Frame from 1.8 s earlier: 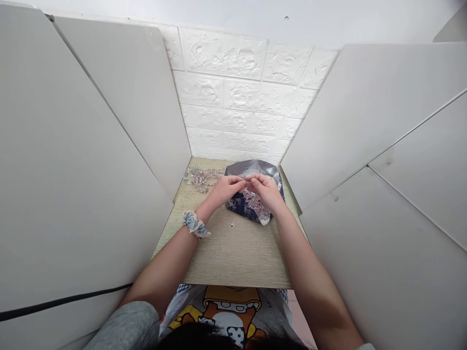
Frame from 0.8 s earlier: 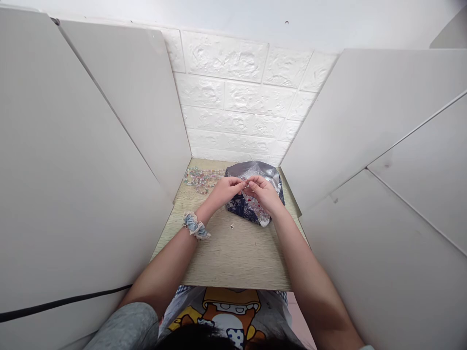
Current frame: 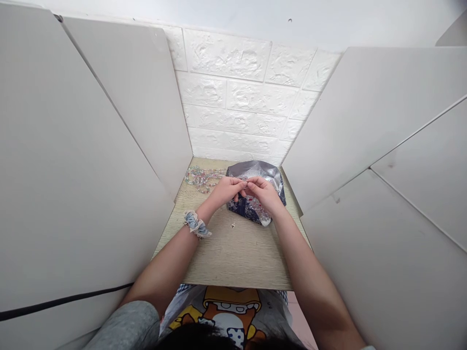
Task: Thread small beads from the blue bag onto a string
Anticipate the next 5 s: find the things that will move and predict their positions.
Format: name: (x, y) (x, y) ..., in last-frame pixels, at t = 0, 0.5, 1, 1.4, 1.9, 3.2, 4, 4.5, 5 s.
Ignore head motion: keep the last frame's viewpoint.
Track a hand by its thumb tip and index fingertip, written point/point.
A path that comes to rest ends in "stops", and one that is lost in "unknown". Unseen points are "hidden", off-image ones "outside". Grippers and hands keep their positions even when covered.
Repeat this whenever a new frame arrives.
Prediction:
left hand: (247, 184)/(248, 191) (249, 181)/(250, 189) (251, 185)/(250, 192) (249, 184)/(248, 191) (245, 177)/(246, 182) (249, 181)/(250, 185) stops
right hand: (247, 184)/(247, 184) (247, 184)/(248, 185) (255, 182)/(254, 183) (253, 181)/(252, 182) (251, 191)/(248, 194) (252, 178)/(249, 178) stops

